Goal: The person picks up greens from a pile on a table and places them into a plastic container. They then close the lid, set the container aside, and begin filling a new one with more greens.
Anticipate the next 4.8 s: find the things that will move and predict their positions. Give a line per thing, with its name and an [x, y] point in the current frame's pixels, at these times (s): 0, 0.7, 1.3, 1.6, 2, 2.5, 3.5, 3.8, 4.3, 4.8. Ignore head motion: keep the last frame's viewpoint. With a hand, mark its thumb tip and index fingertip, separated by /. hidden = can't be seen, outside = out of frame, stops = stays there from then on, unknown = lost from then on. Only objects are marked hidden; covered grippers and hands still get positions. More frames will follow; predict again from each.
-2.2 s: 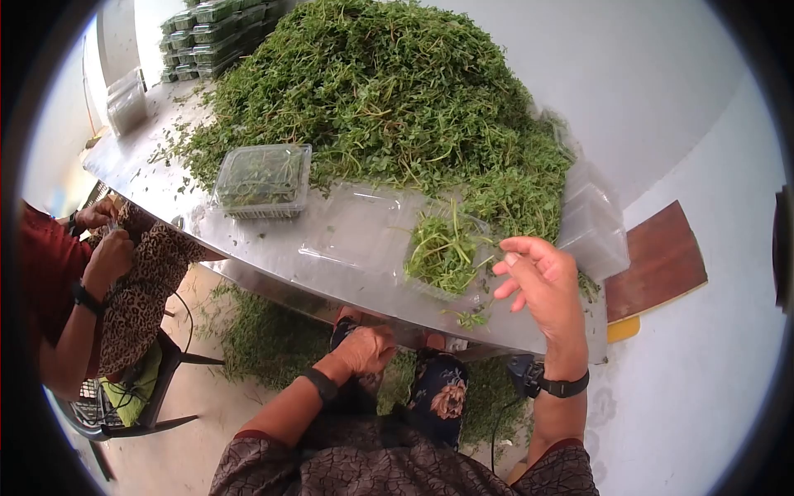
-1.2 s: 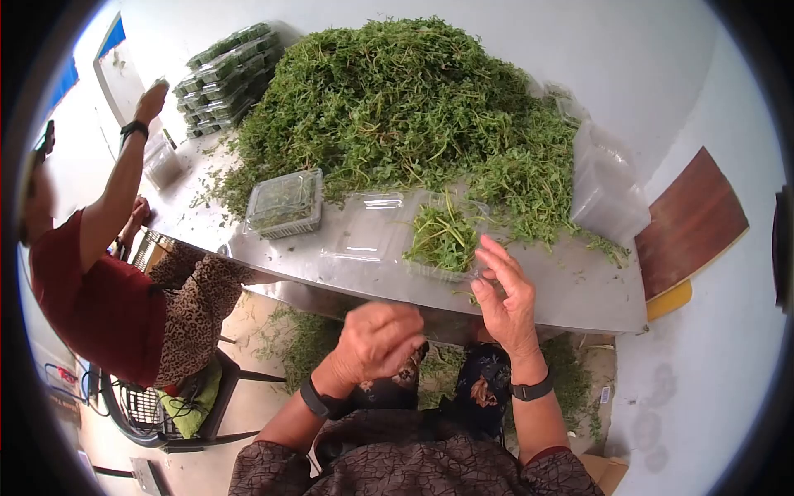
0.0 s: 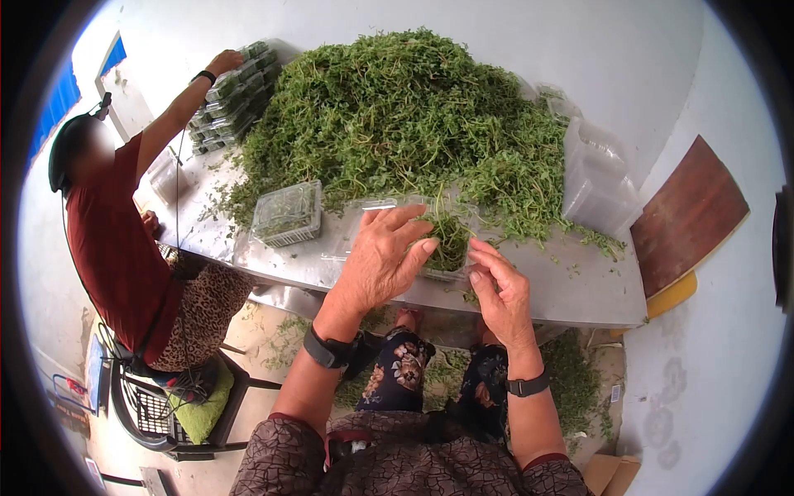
left hand: [436, 246]/[431, 226] [459, 253]/[444, 245] [424, 222]/[443, 204] [423, 231]/[431, 217] [428, 223]/[425, 216] [440, 238]/[435, 233] [439, 263]/[432, 255] [438, 260]/[429, 258] [451, 246]/[442, 246] [430, 231]/[432, 226]

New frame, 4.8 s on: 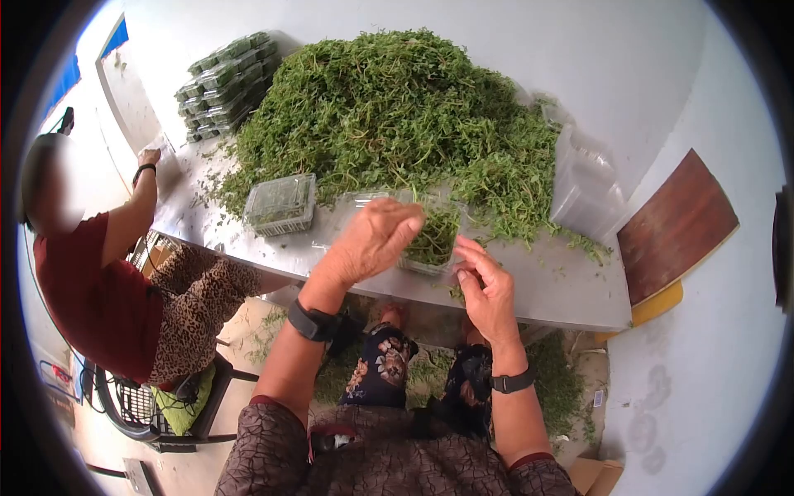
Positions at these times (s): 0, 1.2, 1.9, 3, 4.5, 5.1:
bunch of leafy greens: hidden hidden [533, 204] [516, 190] [436, 234] [436, 234]
bunch of leafy greens: hidden hidden hidden hidden [489, 181] [509, 176]
left hand: [421, 226]/[422, 222] [432, 285]/[433, 255] [416, 361]/[408, 358] [421, 352]/[412, 350] stops
right hand: [462, 273]/[456, 249] [462, 271]/[455, 248] [530, 201]/[538, 188] [531, 168]/[533, 179] [481, 182]/[487, 161] [519, 156]/[512, 145]

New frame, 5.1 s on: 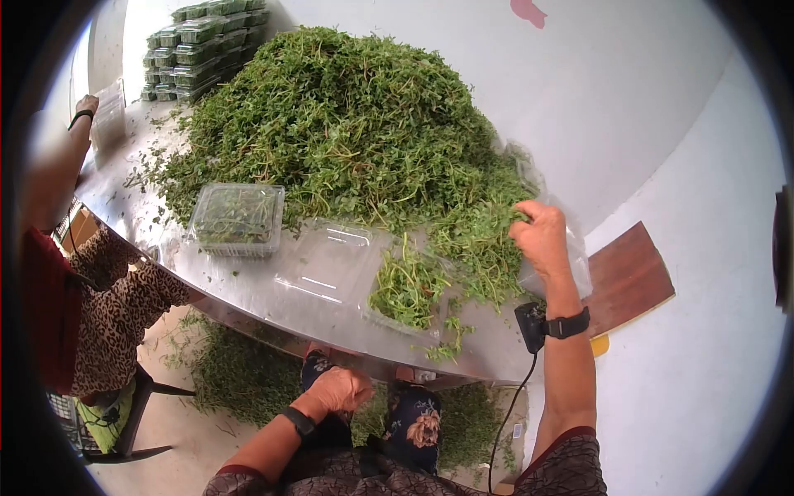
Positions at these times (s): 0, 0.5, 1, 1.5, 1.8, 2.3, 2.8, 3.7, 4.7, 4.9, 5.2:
bunch of leafy greens: [500, 242] [434, 279] [412, 283] hidden hidden hidden hidden hidden hidden hidden hidden
left hand: [370, 394]/[359, 391] [369, 393]/[359, 390] [381, 386]/[376, 377] [411, 339]/[423, 293] [405, 338]/[416, 298] [407, 338]/[413, 302] [407, 339]/[414, 301] [401, 335]/[410, 298] [420, 342]/[426, 299] [411, 341]/[421, 304] [395, 388]/[398, 376]
right hand: [514, 225]/[509, 211] [471, 268]/[465, 250] [443, 333]/[442, 310] [437, 341]/[434, 323] [452, 317]/[448, 296] [412, 273]/[407, 251] [411, 273]/[405, 259] [432, 282]/[425, 266] [446, 267]/[437, 244] [465, 305]/[463, 277] [459, 351]/[470, 321]

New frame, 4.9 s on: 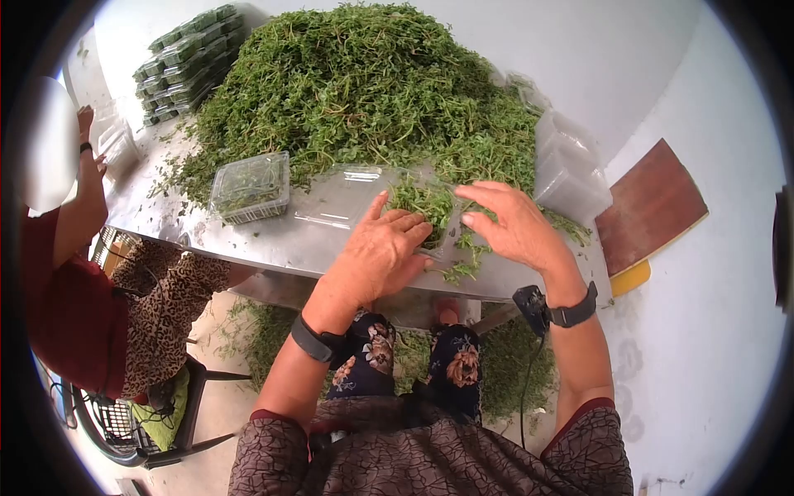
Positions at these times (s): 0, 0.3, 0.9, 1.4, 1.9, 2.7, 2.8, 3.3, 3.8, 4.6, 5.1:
bunch of leafy greens: hidden hidden hidden [502, 198] [518, 200] [418, 210] [418, 210] [418, 210] [418, 210] hidden hidden
bunch of leafy greens: hidden hidden hidden hidden hidden hidden hidden [485, 197] [482, 199] [429, 192] [421, 204]
left hand: [423, 265]/[427, 227] [413, 315]/[412, 301] [404, 346]/[396, 343] [404, 338]/[396, 337] [406, 337]/[396, 334] [409, 339]/[397, 337] [409, 339]/[398, 336] [407, 335]/[398, 333] [405, 334]/[398, 333] [405, 336]/[395, 335] [384, 300]/[392, 279]
right hand: [466, 218]/[462, 193] [473, 270]/[481, 239] [508, 215]/[506, 208] [504, 207]/[516, 205] [520, 184]/[521, 183] [479, 184]/[479, 177] [489, 192]/[493, 186] [486, 205]/[497, 185] [491, 197]/[498, 192] [455, 177]/[447, 162] [482, 236]/[476, 231]

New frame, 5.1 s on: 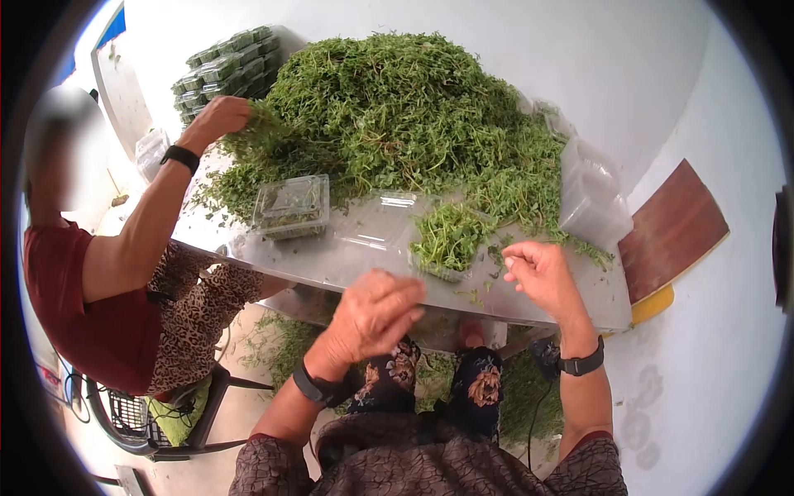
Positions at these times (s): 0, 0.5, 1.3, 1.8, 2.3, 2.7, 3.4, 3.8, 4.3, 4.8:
left hand: [415, 316]/[424, 297] [424, 276]/[445, 251] [444, 290]/[441, 261] [452, 271]/[447, 254] [447, 265]/[429, 270] [444, 266]/[440, 250] [451, 262]/[458, 242] stops
right hand: [507, 260]/[502, 256] [512, 291]/[506, 287] [513, 293]/[508, 290] [512, 293]/[508, 289] [513, 256]/[510, 238] [475, 246]/[473, 227] [504, 249]/[500, 237] [520, 248]/[515, 235] [516, 213]/[518, 197] [526, 197]/[525, 196]

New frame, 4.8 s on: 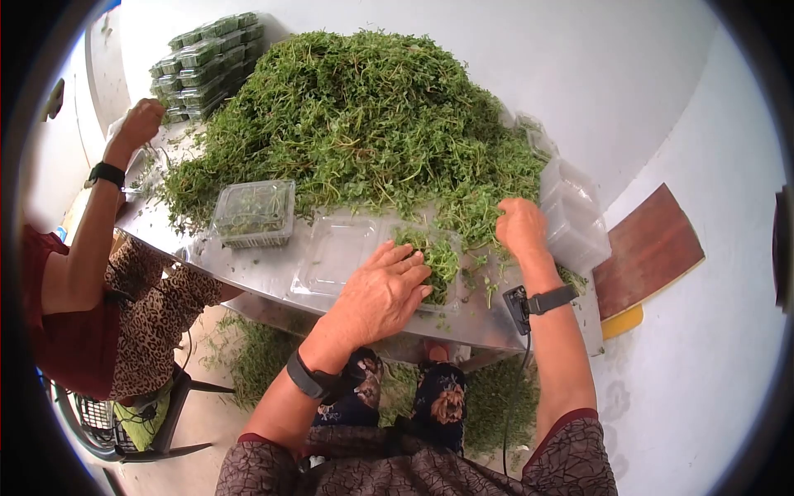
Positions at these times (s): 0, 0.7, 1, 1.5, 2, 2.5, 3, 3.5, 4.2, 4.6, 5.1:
bunch of leafy greens: [489, 219] [458, 244] [422, 262] [413, 256] stops
bunch of leafy greens: hidden hidden hidden hidden hidden hidden hidden [470, 216] [478, 210] [497, 221] [518, 224]
left hand: [423, 291]/[425, 269] [384, 286]/[391, 256] [379, 321]/[389, 288] [410, 339]/[426, 302] [404, 335]/[422, 301] [413, 325]/[425, 285] [416, 327]/[424, 289] [409, 374]/[417, 360] [389, 380]/[386, 377] [388, 378]/[383, 375] unknown
right hand: [503, 218]/[501, 215] [502, 236]/[486, 219] [470, 262]/[449, 251] [471, 286]/[451, 263] [435, 313]/[432, 290] [450, 298]/[443, 279] [405, 271]/[402, 260] [482, 230]/[477, 209] [487, 211]/[481, 201] [505, 204]/[503, 202] [531, 195]/[532, 195]

